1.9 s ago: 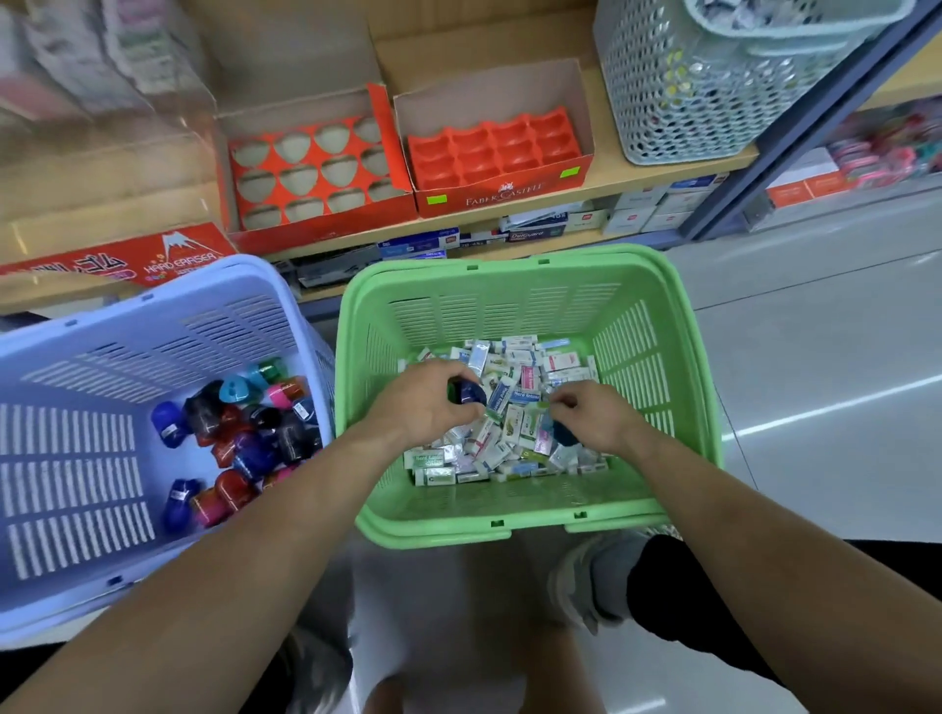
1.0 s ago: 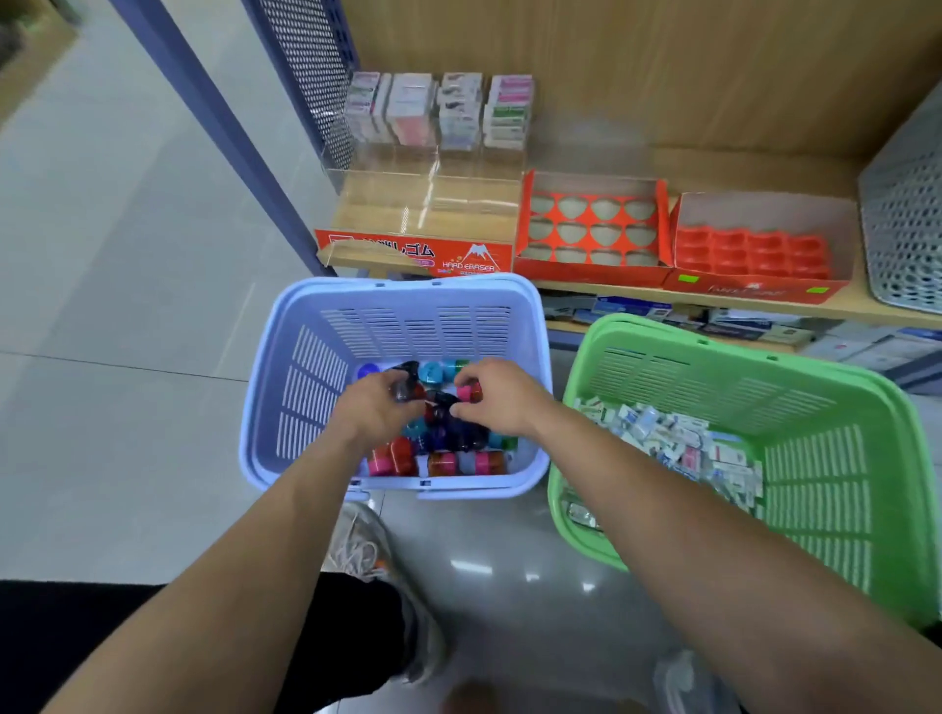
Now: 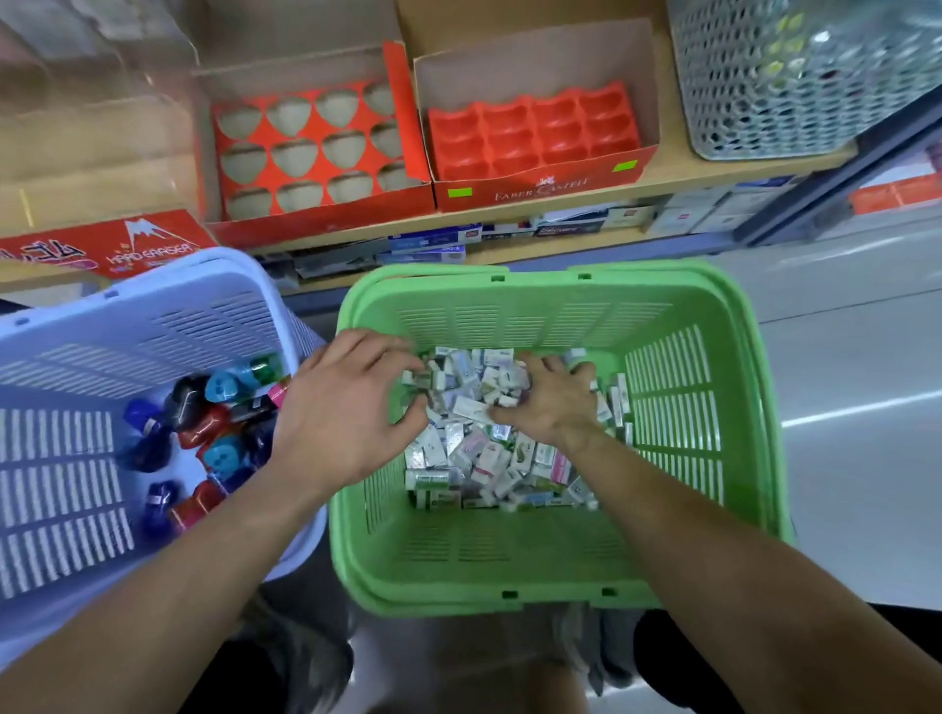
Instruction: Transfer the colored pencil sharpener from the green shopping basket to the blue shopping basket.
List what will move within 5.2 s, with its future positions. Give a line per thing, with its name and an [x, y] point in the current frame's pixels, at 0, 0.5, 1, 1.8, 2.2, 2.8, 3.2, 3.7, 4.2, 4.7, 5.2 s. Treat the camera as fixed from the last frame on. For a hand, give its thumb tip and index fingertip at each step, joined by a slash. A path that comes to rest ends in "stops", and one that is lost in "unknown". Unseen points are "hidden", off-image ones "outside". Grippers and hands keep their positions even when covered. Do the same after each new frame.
green shopping basket: [559, 437] [562, 437] [559, 439] [567, 453] [565, 451] [568, 450] [572, 453] [579, 436] [578, 434] [580, 436] [548, 439]
pile of small white erasers: [503, 433] [501, 432] [500, 433] [513, 437] [521, 430] [522, 441] [543, 429] [548, 425] [550, 415] [544, 418] [575, 454]
left hand: [422, 397]/[415, 368] [419, 396]/[410, 372] [421, 395]/[410, 376] [414, 398]/[413, 380] [417, 397]/[416, 379] [417, 397]/[416, 381] [416, 397]/[415, 382] [407, 385]/[416, 367] [394, 378]/[386, 312] [395, 380]/[392, 320] [572, 429]/[571, 369]
right hand: [487, 415]/[520, 362] [483, 422]/[527, 376] [456, 453]/[482, 388] [473, 501]/[456, 461] [448, 508]/[429, 467] [523, 472]/[506, 435] [475, 498]/[439, 464] [479, 444]/[449, 400] [419, 423]/[422, 357] [434, 447]/[432, 388] [707, 369]/[720, 329]

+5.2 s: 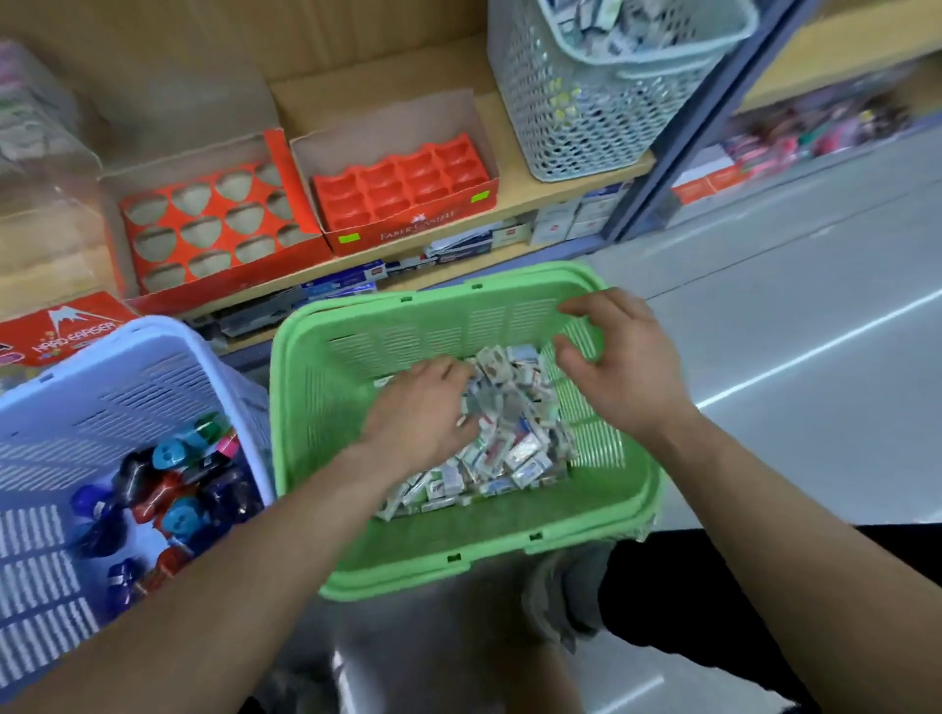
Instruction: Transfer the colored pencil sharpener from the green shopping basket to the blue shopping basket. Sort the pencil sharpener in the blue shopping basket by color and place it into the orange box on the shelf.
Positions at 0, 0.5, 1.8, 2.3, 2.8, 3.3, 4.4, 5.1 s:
green shopping basket: [464, 427] [440, 417] [440, 417] [453, 404] [483, 376] stops
pile of small white erasers: [483, 431] [461, 410] [458, 417] [469, 432] [463, 437] [412, 419] stops
teal-capped green sharpener: [202, 434] [202, 434] [202, 434] [202, 434] [202, 434] hidden [200, 459] [195, 456]
teal-capped green sharpener: [172, 453] [172, 453] [172, 453] [172, 453] [172, 453] [172, 453] [163, 475] [161, 476]
left hand: [480, 413]/[472, 365] [553, 473]/[556, 438] [484, 501]/[516, 444] [460, 445]/[468, 411] [411, 466]/[403, 427] [214, 489]/[219, 446] [162, 487]/[144, 472] [180, 490]/[160, 461]
right hand: [559, 338]/[566, 307] [621, 399]/[627, 350] [624, 404]/[625, 351] [612, 406]/[635, 353] [582, 404]/[633, 331] [336, 407]/[351, 331] [172, 484]/[194, 451] [189, 476]/[169, 458]

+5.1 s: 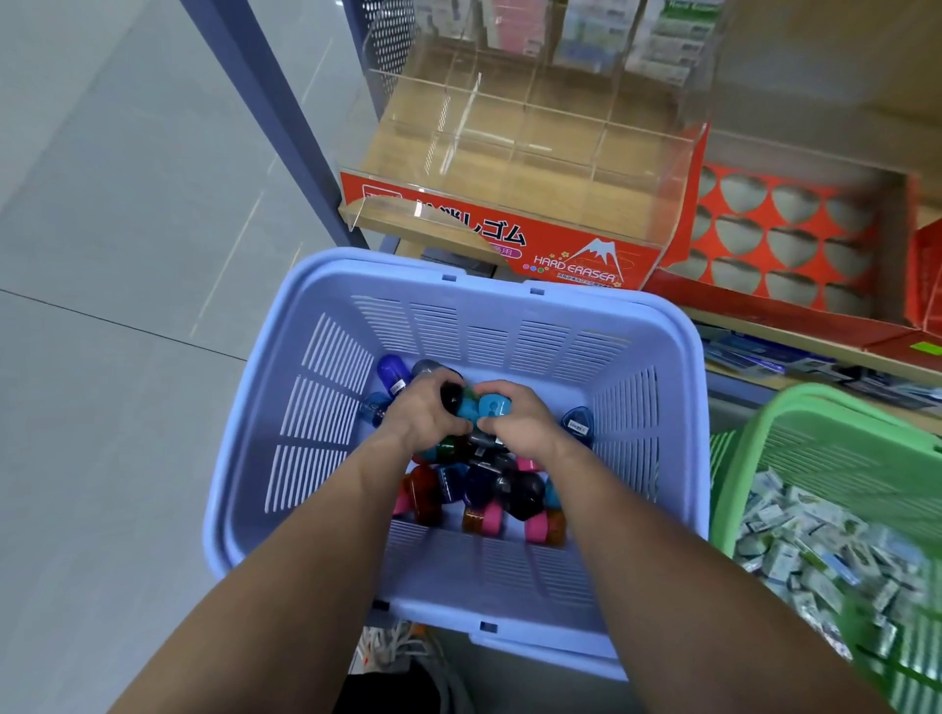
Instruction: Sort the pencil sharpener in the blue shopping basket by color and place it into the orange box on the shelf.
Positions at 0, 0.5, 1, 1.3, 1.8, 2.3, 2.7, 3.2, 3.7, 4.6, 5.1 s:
teal-capped green sharpener: [495, 406] [502, 349] [776, 386] [923, 378] [832, 208] [732, 161] [709, 161] stops
teal-capped green sharpener: [467, 408] [462, 377] [610, 405] [782, 368] [724, 224] [655, 217] [642, 206] [709, 186] [825, 168] [757, 179] [757, 179]
left hand: [469, 430]/[463, 387] [470, 399]/[464, 368] [618, 485]/[627, 378] [809, 459]/[804, 340] [727, 282]/[767, 190] [668, 254]/[670, 183] [662, 243]/[656, 169] [703, 234]/[729, 155] [751, 249]/[738, 155] [674, 297]/[668, 226] [419, 463]/[402, 421]
right hand: [483, 423]/[473, 391] [469, 330]/[473, 337] [722, 435]/[762, 326] [880, 422]/[940, 338] [823, 213]/[819, 181] [723, 198]/[738, 131] [709, 184]/[713, 129] [764, 164]/[754, 147] [808, 194]/[840, 137] [770, 218]/[790, 177] [486, 452]/[499, 409]

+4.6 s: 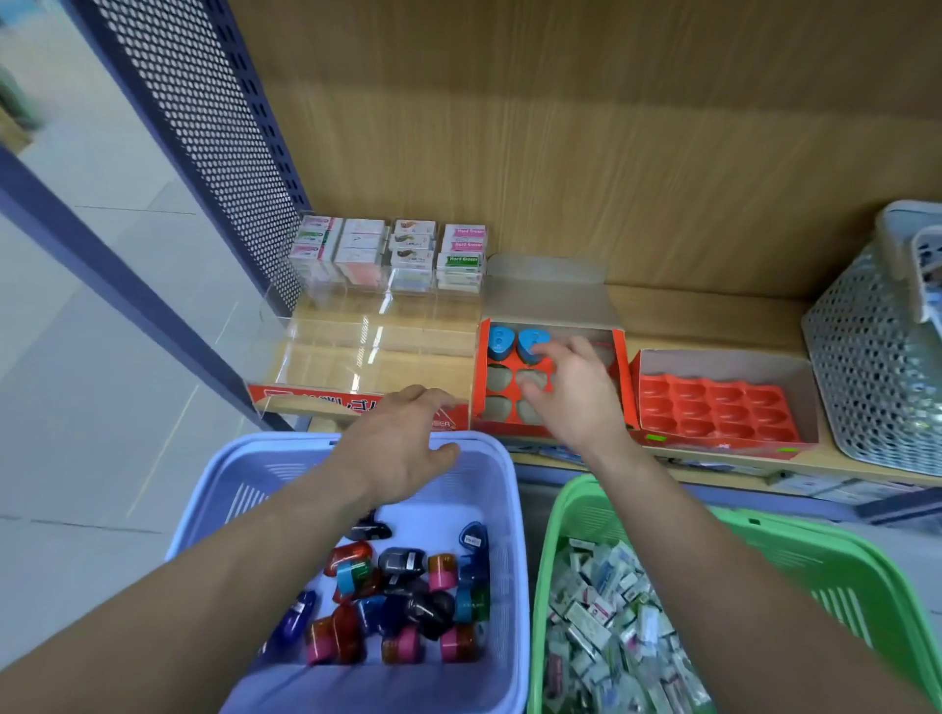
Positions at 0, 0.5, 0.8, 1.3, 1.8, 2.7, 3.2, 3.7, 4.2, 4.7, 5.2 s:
teal-capped green sharpener: [353, 579] [353, 579] [356, 573] [357, 577] [363, 574] [370, 526] [520, 445] [682, 441] [623, 411] [590, 413] [619, 419]
black-capped grey sharpener: hidden hidden hidden [389, 533] [393, 520] [507, 507] [593, 467] [779, 467] [725, 379] [666, 376] [674, 375]
translucent red sharpener: [349, 556] [349, 556] [349, 556] [362, 555] hidden hidden hidden [680, 513] [670, 484] [662, 458] [654, 435]
left hand: [458, 442]/[455, 395] [324, 600]/[311, 565] [360, 605]/[363, 552] [361, 601]/[354, 561] [369, 593]/[373, 550] [415, 564]/[414, 510] [582, 476]/[566, 433] [747, 474]/[735, 431] [657, 444]/[662, 402] [625, 443]/[626, 395] [662, 458]/[669, 391]
right hand: [520, 379]/[531, 351] [382, 579]/[395, 538] [386, 583]/[395, 543] [383, 541]/[388, 525] [390, 526]/[393, 527] [523, 515]/[513, 472] [605, 456]/[591, 426] [767, 481]/[774, 430] [730, 385]/[732, 360] [679, 388]/[673, 357] [660, 425]/[660, 405]

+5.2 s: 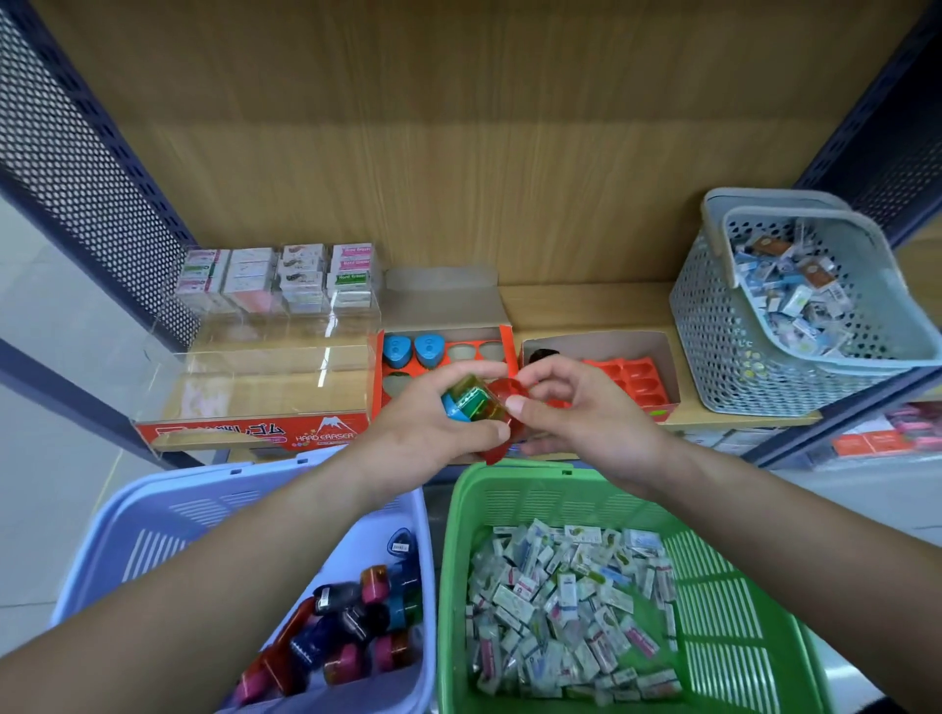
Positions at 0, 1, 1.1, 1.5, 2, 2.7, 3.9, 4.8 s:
teal-capped green sharpener: [468, 402] [459, 409] [465, 413] [470, 419] [471, 407] [509, 403] [467, 342] [461, 347]
translucent red sharpener: [503, 412] [580, 372] [587, 363] [583, 360] stops
left hand: [507, 431]/[510, 372] [483, 425]/[481, 394] [492, 430]/[483, 395] [496, 443]/[468, 406] [496, 437]/[484, 393] [519, 441]/[508, 385] [393, 404]/[390, 371] [430, 517]/[428, 472]
right hand: [506, 402]/[510, 385] [580, 371]/[586, 353] [586, 360]/[590, 342] [589, 366]/[584, 343] [588, 368]/[582, 334] [524, 408]/[519, 378] [458, 355]/[469, 329] [492, 491]/[501, 465]

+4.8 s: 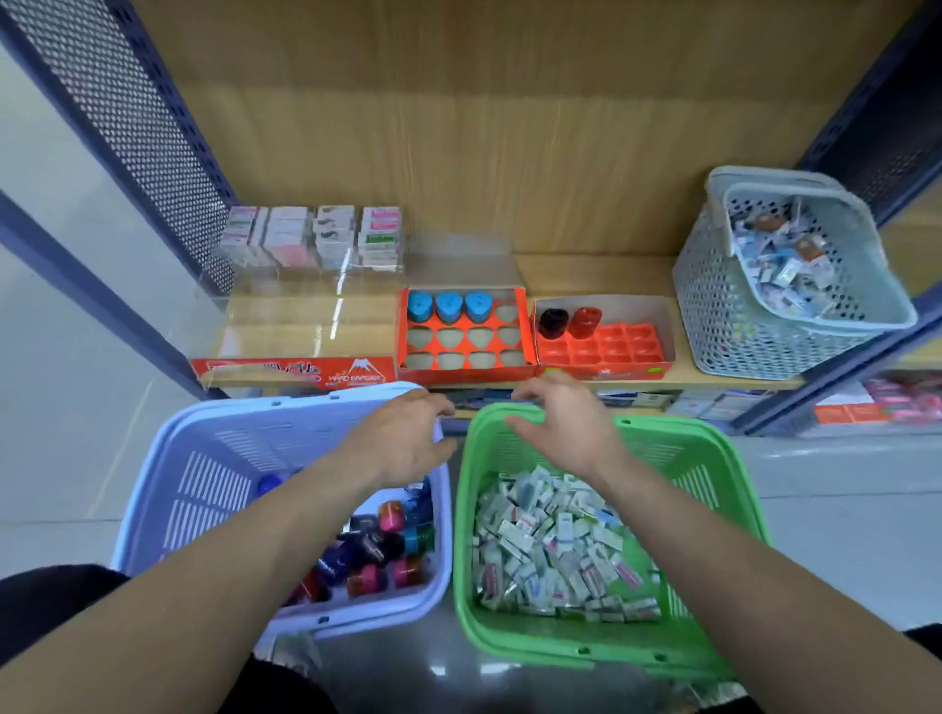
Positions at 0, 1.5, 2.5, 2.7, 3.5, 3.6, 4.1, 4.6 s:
black-capped grey sharpener: hidden [317, 496] [286, 474] [341, 473] [477, 483] [485, 473] [470, 452] [423, 425]
black-capped grey sharpener: hidden [333, 518] [332, 459] [388, 455] [521, 431] [522, 423] [515, 410] [466, 379]
dark red sharpener: hidden [306, 521] [251, 484] [297, 492] [463, 425] [470, 418] [456, 404] hidden
pink-capped orange sharpener: [391, 515] hidden hidden hidden hidden hidden [538, 410] [514, 391]
left hand: [452, 439]/[449, 405] [322, 524]/[326, 510] [291, 448]/[271, 448] [338, 436]/[342, 410] [524, 459]/[501, 439] [532, 449]/[509, 435] [518, 421]/[497, 420] [469, 391]/[451, 393]
right hand: [506, 420]/[514, 401] [340, 520]/[343, 515] [311, 411]/[311, 443] [362, 383]/[370, 430] [490, 373]/[527, 431] [495, 367]/[519, 425] [509, 358]/[493, 397] [517, 370]/[500, 374]

